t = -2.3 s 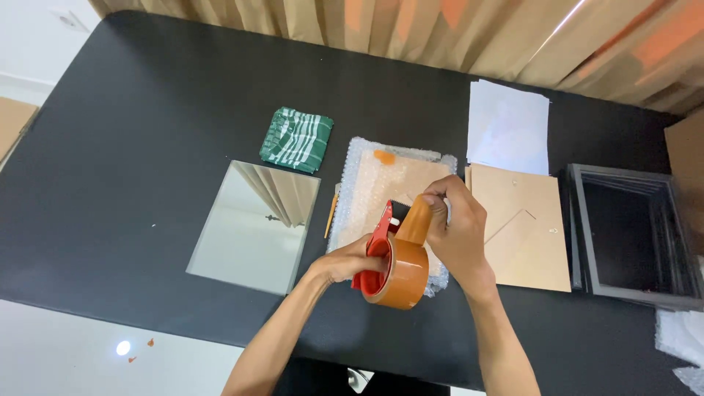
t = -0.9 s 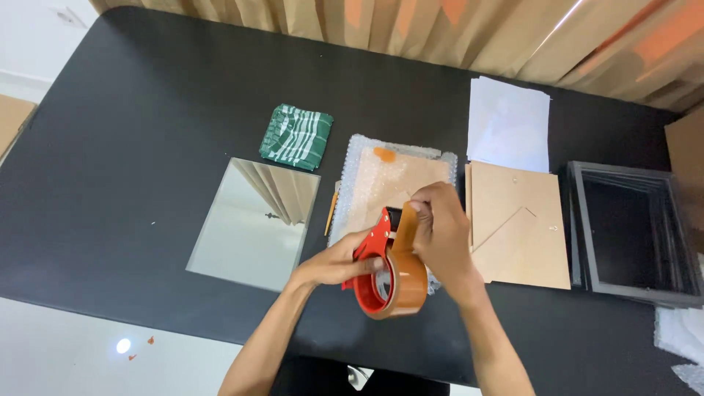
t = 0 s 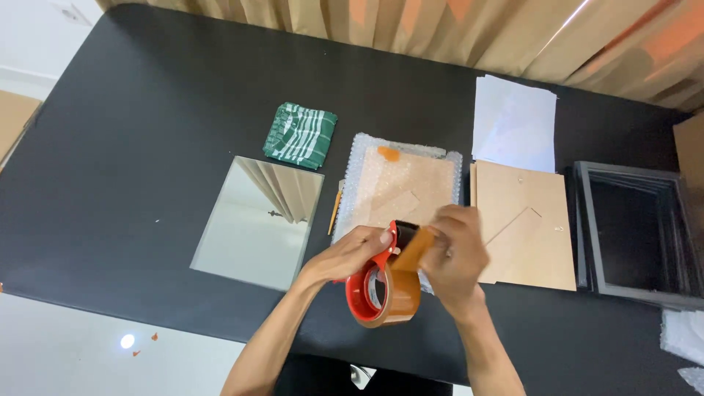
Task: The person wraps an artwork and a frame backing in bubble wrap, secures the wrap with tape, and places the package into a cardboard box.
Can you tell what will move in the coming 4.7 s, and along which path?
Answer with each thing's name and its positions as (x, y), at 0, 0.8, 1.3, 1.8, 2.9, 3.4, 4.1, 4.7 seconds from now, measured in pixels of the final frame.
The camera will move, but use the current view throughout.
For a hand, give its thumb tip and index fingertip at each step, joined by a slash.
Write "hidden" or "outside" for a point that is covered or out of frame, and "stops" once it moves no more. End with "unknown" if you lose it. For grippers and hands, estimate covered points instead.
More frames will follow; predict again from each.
red tape dispenser with brown tape roll: (384, 284) (379, 305) (376, 307) (383, 334) (328, 144) (316, 140) stops
short strip of brown tape: hidden hidden hidden (376, 245) (393, 198) (389, 206) (391, 188) (380, 190)
left hand: (391, 233)/(384, 264) (393, 257)/(381, 280) (395, 260)/(374, 287) (410, 311)/(392, 321) (301, 133)/(309, 147) (298, 131)/(284, 146) (369, 220)/(360, 219) (356, 212)/(366, 205)
right hand: (430, 216)/(421, 230) (431, 197)/(426, 209) (397, 203)/(397, 208) (371, 250)/(376, 251) (394, 188)/(394, 183) (386, 203)/(386, 199) (393, 187)/(394, 180) (391, 191)/(386, 187)

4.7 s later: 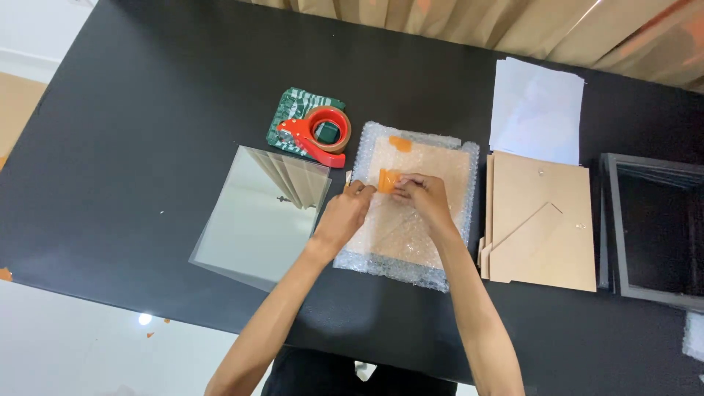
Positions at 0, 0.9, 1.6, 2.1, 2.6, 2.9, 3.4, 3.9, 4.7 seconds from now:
left hand: (363, 204)/(373, 196) (377, 193)/(376, 181) (374, 192)/(373, 190) (377, 191)/(374, 190) (373, 188)/(374, 185) (368, 192)/(374, 183) (370, 201)/(371, 183) (374, 205)/(381, 187) (373, 208)/(382, 187)
right hand: (400, 182)/(395, 178) (401, 185)/(394, 184) (402, 187)/(398, 186) (406, 185)/(403, 199) (398, 193)/(395, 176) (398, 204)/(399, 188) (402, 193)/(401, 181) (398, 190)/(401, 182) (394, 204)/(390, 194)

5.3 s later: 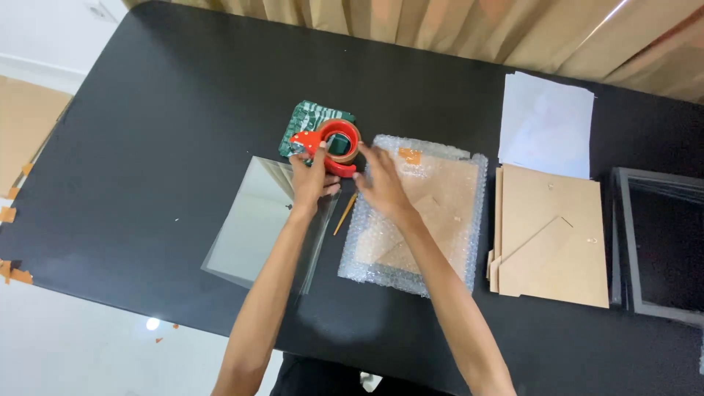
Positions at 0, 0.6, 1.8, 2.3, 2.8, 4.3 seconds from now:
red tape dispenser with brown tape roll: (332, 144) (329, 152) (346, 236) (342, 249) (319, 253) (349, 246)
green and white checked cloth: (311, 122) (311, 122) (311, 122) (337, 139) (310, 131) (326, 140)
left hand: (327, 142)/(314, 156) (329, 147)/(313, 155) (349, 230)/(363, 201) (340, 246)/(359, 228) (315, 251)/(332, 225) (348, 240)/(362, 221)
right hand: (359, 173)/(361, 145) (351, 212)/(341, 191) (388, 181)/(374, 171) (382, 140)/(394, 129) (329, 111)/(334, 97) (401, 218)/(407, 219)

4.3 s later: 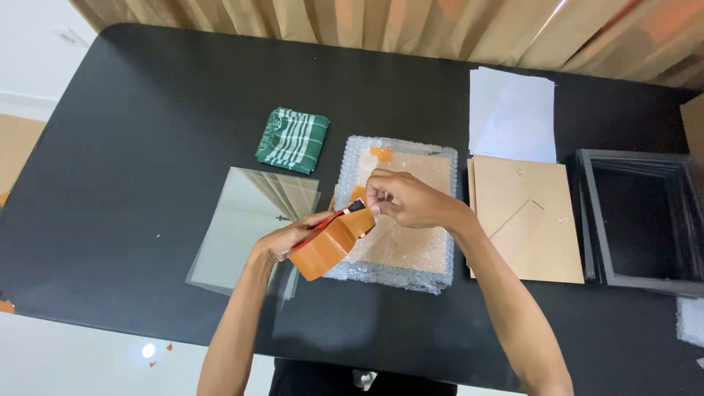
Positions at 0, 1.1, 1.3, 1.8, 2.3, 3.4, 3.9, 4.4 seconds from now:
red tape dispenser with brown tape roll: (328, 243) (318, 234) (320, 235) (323, 237) (324, 241) (331, 224) stops
left hand: (327, 237)/(340, 218) (316, 236)/(340, 214) (317, 237)/(342, 215) (320, 231)/(338, 211) (321, 234)/(337, 215) (332, 214)/(346, 201) (324, 217)/(338, 214) (325, 205)/(345, 234)
right hand: (370, 207)/(376, 208) (364, 224)/(361, 219) (367, 194)/(368, 188) (369, 204)/(374, 187) (371, 207)/(378, 190) (370, 214)/(366, 208) (369, 209)/(365, 211) (364, 211)/(369, 212)

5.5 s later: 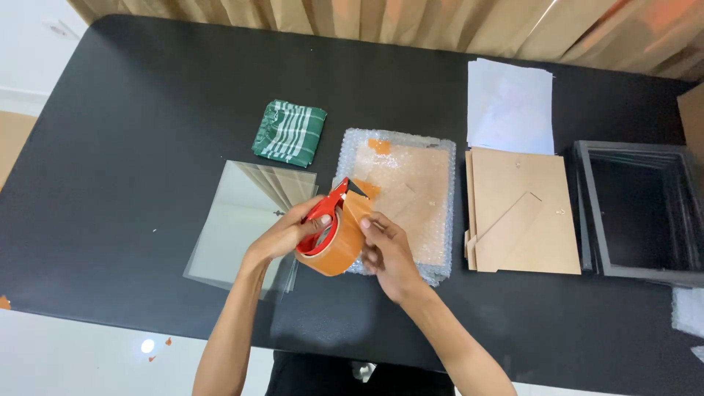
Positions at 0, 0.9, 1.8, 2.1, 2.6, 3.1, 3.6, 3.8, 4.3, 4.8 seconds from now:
red tape dispenser with brown tape roll: (332, 234) (354, 243) (365, 242) (362, 244) (360, 245) (360, 257) (360, 268) (357, 270) (354, 286) (363, 291)
left hand: (333, 223)/(343, 213) (351, 231)/(357, 211) (357, 233)/(358, 200) (359, 253)/(343, 218) (360, 249)/(335, 218) (338, 243)/(348, 216) (328, 254)/(367, 224) (339, 249)/(365, 222) (349, 283)/(364, 248) (346, 283)/(360, 240)
right hand: (365, 221)/(358, 223) (387, 216)/(385, 213) (395, 221)/(398, 223) (385, 221)/(387, 222) (382, 238)/(389, 251) (385, 227)/(388, 229) (378, 209)/(379, 212) (382, 207)/(382, 213) (372, 229)/(378, 226) (388, 214)/(391, 213)

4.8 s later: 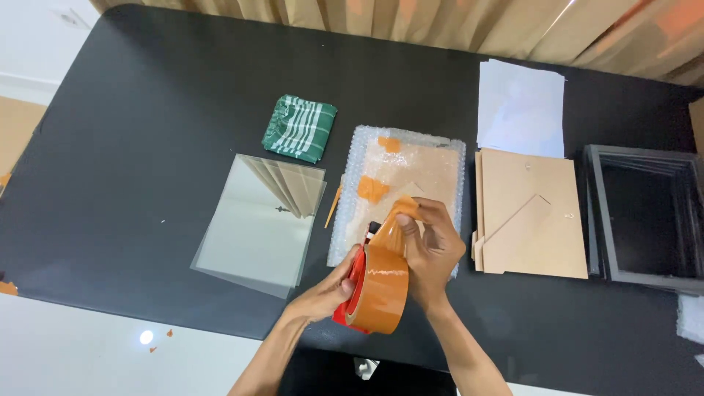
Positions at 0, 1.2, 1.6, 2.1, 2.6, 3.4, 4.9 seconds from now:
red tape dispenser with brown tape roll: (373, 286) (322, 280) (324, 279) (294, 246) (322, 234) (340, 230) (325, 245)
left hand: (358, 277)/(369, 236) (340, 256)/(366, 261) (336, 267)/(363, 254) (328, 225)/(343, 265) (322, 200)/(345, 208) (335, 198)/(354, 198) (342, 239)/(358, 211)
right hand: (401, 210)/(404, 209) (397, 231)/(382, 235) (408, 230)/(393, 236) (454, 180)/(429, 177) (369, 184)/(373, 194) (379, 172)/(382, 174) (365, 196)/(370, 198)

